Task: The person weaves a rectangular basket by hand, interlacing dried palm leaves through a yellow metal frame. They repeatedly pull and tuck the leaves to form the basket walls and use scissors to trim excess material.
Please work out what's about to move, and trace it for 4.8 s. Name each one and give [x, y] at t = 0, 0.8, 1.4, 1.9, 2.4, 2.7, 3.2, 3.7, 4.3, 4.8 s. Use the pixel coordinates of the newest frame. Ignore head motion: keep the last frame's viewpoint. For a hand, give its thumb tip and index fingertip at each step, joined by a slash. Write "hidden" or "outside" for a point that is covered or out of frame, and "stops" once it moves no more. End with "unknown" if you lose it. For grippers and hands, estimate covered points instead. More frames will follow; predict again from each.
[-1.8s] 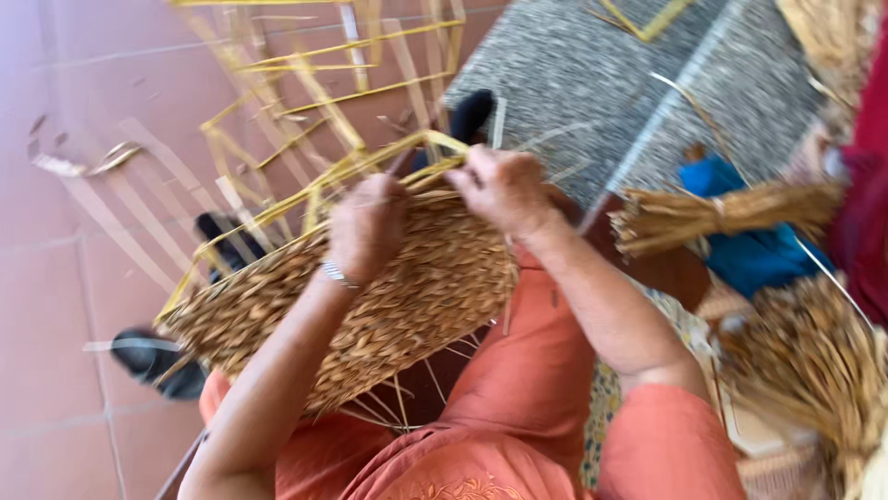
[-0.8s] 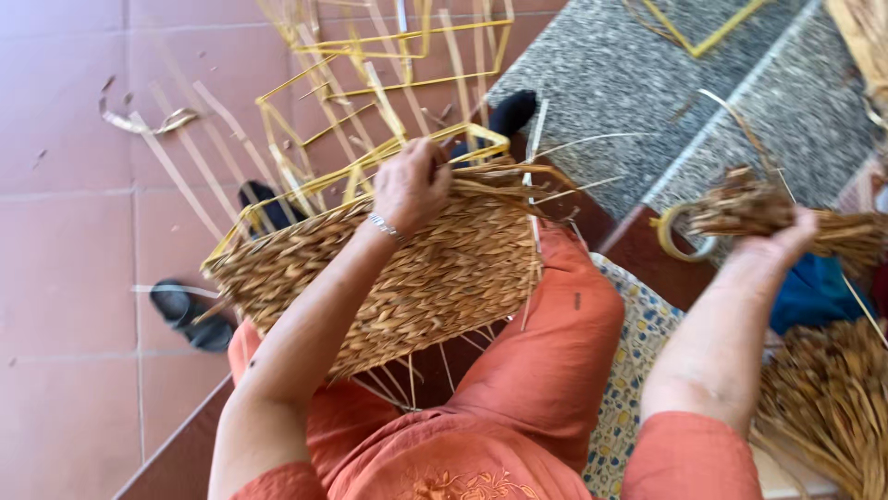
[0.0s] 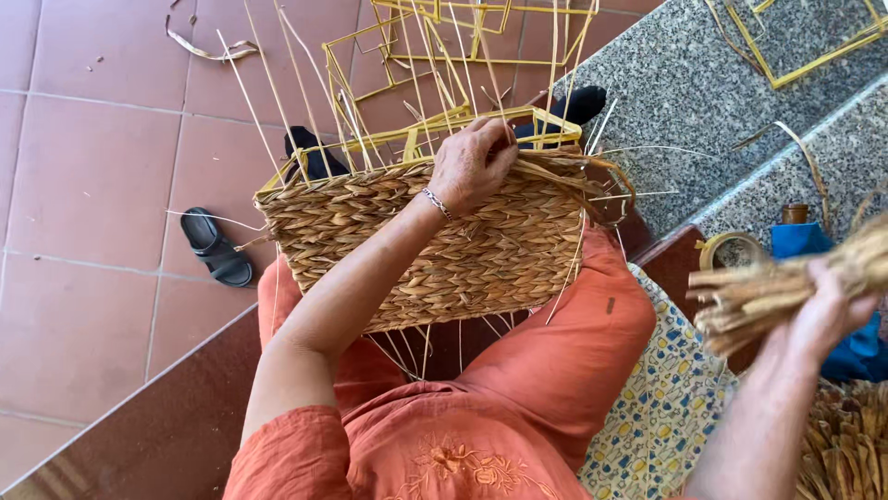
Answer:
tied bundle of dried palm leaves: [812, 285] [802, 309] stops
dried palm leaf weaving strand: [562, 167] [528, 172] [676, 154] [551, 146] [534, 165] [550, 161] [562, 159] [563, 157] [549, 156] [544, 156]
left hand: [511, 147]/[506, 142] [504, 146]/[488, 120] [512, 174]/[531, 143] [524, 152]/[524, 139] [517, 150]/[507, 135] [515, 151]/[510, 118] [526, 147]/[538, 140] [541, 178]/[555, 136] [535, 165]/[526, 154] [528, 149]/[523, 135]
right hand: [810, 269]/[870, 254] [541, 188]/[548, 177] [569, 141]/[571, 133] [556, 149]/[566, 140] [543, 171]/[568, 172] [559, 173]/[581, 155] [565, 178]/[573, 170] [587, 154]/[584, 138] [558, 156]/[567, 136] [558, 158]/[574, 153]

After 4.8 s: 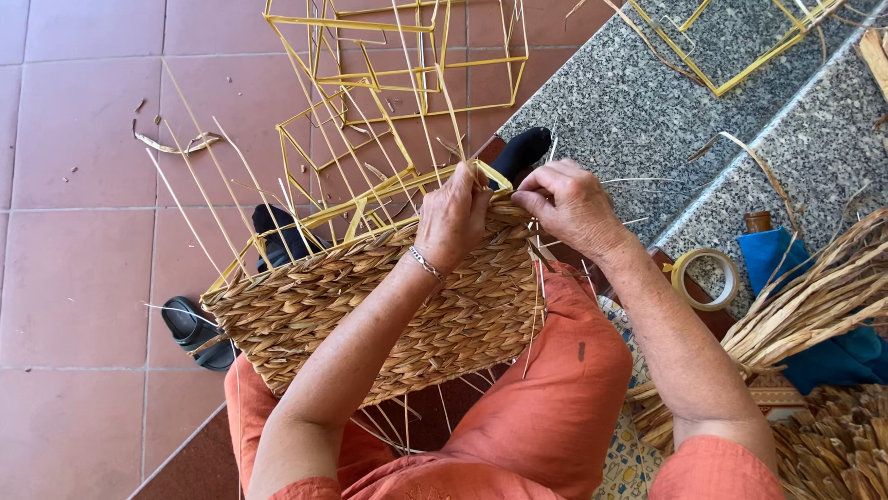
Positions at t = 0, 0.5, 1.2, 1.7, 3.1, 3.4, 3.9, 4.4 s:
dried palm leaf weaving strand: [502, 199] [516, 211] [568, 223] [529, 197] [487, 204] [534, 200] [505, 211] [536, 185]
left hand: [486, 194]/[478, 183] [491, 192]/[492, 183] [497, 201]/[502, 194] [481, 238]/[504, 206] [485, 200]/[477, 168] [493, 204]/[495, 191] [477, 210]/[489, 205] [475, 206]/[475, 186]
right hand: [516, 199]/[530, 192] [537, 224]/[542, 211] [618, 244]/[613, 231] [548, 206]/[546, 196] [497, 232]/[492, 214] [511, 222]/[510, 209] [500, 203]/[483, 202] [487, 198]/[472, 198]

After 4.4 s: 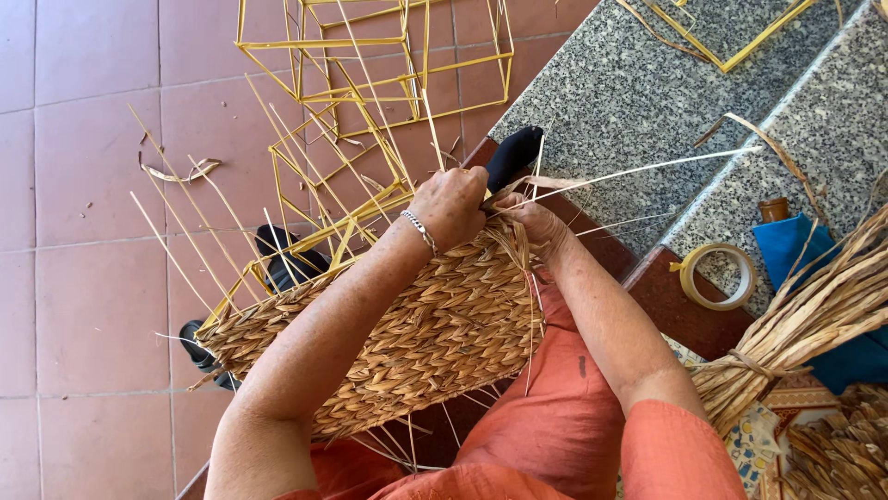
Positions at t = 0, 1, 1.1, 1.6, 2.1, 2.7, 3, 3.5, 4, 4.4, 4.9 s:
woven basket on yellow metal frame: [377, 319] [377, 321] [377, 320] [376, 319] [401, 306] [403, 299] [384, 306] [379, 300] [381, 303] [385, 307] [392, 305]
dried palm leaf weaving strand: [534, 185] [520, 187] [531, 178] [597, 163] [568, 145] [622, 128] [476, 293] [426, 282] [478, 256] [517, 260] [524, 259]
left hand: [473, 211]/[471, 191] [477, 246]/[481, 202] [482, 231]/[478, 198] [435, 228]/[438, 204] [350, 355]/[350, 341] [366, 346]/[367, 332] [480, 272]/[473, 218] [452, 233]/[472, 219] [488, 257]/[495, 234] [471, 253]/[501, 216] [465, 188]/[484, 160]
right hand: [486, 201]/[470, 203] [556, 155]/[547, 156] [573, 151]/[562, 148] [634, 139]/[630, 128] [551, 155]/[543, 155] [576, 138]/[578, 135] [480, 263]/[473, 257] [520, 199]/[516, 182] [515, 178]/[514, 171] [503, 186]/[502, 178] [509, 191]/[495, 188]

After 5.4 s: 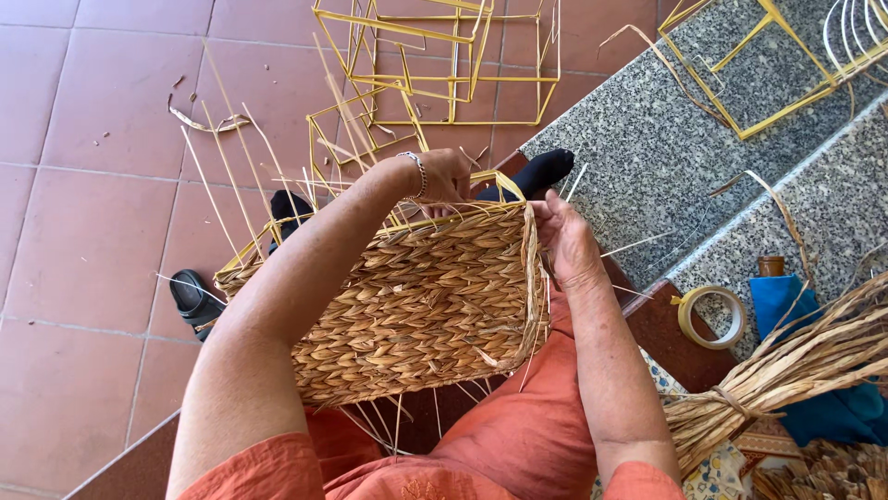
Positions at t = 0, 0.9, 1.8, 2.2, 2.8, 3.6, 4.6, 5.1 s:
dried palm leaf weaving strand: [533, 278] [537, 286] [529, 287] [525, 290] [528, 298] [560, 288] [482, 208] [493, 227]
left hand: [472, 209]/[463, 206] [463, 222]/[465, 222] [448, 225]/[445, 218] [474, 199]/[475, 191] [568, 211]/[563, 201] [496, 243]/[494, 232] [473, 235]/[473, 190] [461, 267]/[468, 254]
right hand: [549, 200]/[523, 209] [523, 214]/[517, 210] [518, 213]/[501, 212] [522, 209]/[503, 218] [539, 199]/[531, 185] [528, 197]/[521, 185] [515, 210]/[507, 202] [510, 191]/[515, 188]

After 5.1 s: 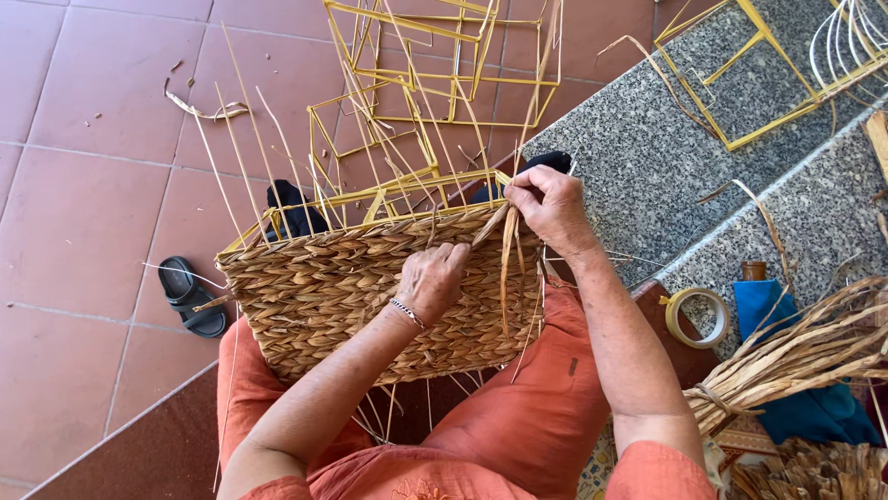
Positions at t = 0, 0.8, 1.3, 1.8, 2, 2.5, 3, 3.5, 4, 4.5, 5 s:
woven basket on yellow metal frame: [382, 285] [384, 291] [388, 289] [387, 287] [387, 287] [387, 290] [389, 291] [391, 290] [394, 289] [400, 291] [403, 291]
dried palm leaf weaving strand: [488, 225] [480, 230] [463, 255] [480, 251] [471, 267] [487, 234] [438, 243] [438, 198] [472, 231] [465, 226] [469, 220]
left hand: [454, 264]/[462, 251] [479, 213]/[482, 200] [500, 187]/[496, 171] [461, 237]/[483, 204] [441, 226]/[453, 210] [448, 264]/[487, 237] [465, 234]/[470, 222] [472, 179]/[468, 173] [453, 237]/[466, 203] [435, 255]/[444, 235] [455, 246]/[469, 223]
right hand: [506, 189]/[511, 186] [510, 210]/[500, 195] [510, 198]/[508, 188] [502, 210]/[499, 203] [496, 206]/[502, 201] [490, 192]/[487, 183] [500, 230]/[488, 207] [495, 206]/[492, 194] [486, 211]/[485, 204] [484, 200]/[490, 193] [485, 219]/[471, 201]

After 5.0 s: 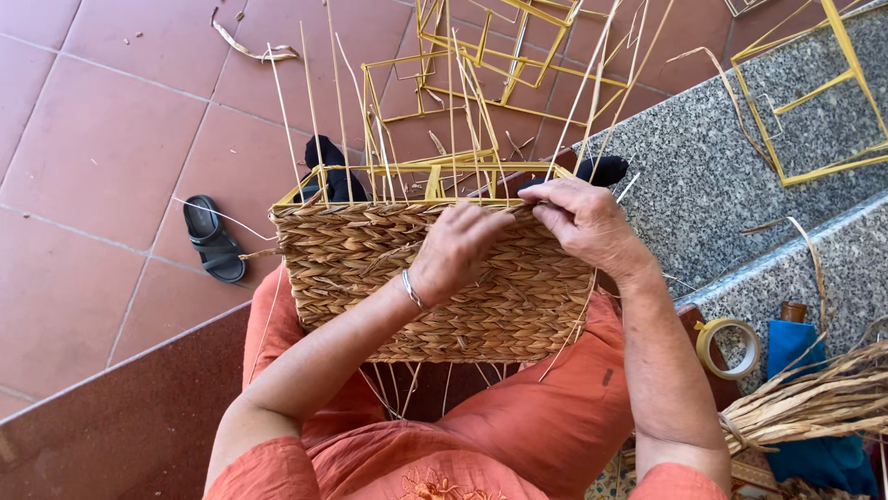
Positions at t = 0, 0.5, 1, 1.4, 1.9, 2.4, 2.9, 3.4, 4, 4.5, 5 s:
dried palm leaf weaving strand: [513, 211] [509, 185] [496, 237] [495, 224] [506, 230] [472, 193] [479, 207] [480, 212] [474, 216] [481, 209] [478, 216]
left hand: [492, 234]/[512, 214] [501, 182]/[505, 169] [484, 225]/[490, 190] [469, 237]/[473, 228] [480, 280]/[513, 264] [475, 206]/[477, 177] [481, 236]/[493, 230] [442, 214]/[454, 206] [440, 234]/[451, 218] [473, 184]/[466, 165] [476, 228]/[478, 221]
right hand: [532, 212]/[522, 192] [527, 202]/[526, 190] [515, 209]/[514, 203] [511, 198]/[523, 197] [509, 200]/[502, 189] [509, 209]/[507, 192] [499, 208]/[499, 194] [492, 206]/[501, 201] [497, 197]/[491, 191] [493, 217]/[490, 205] [485, 206]/[491, 199]

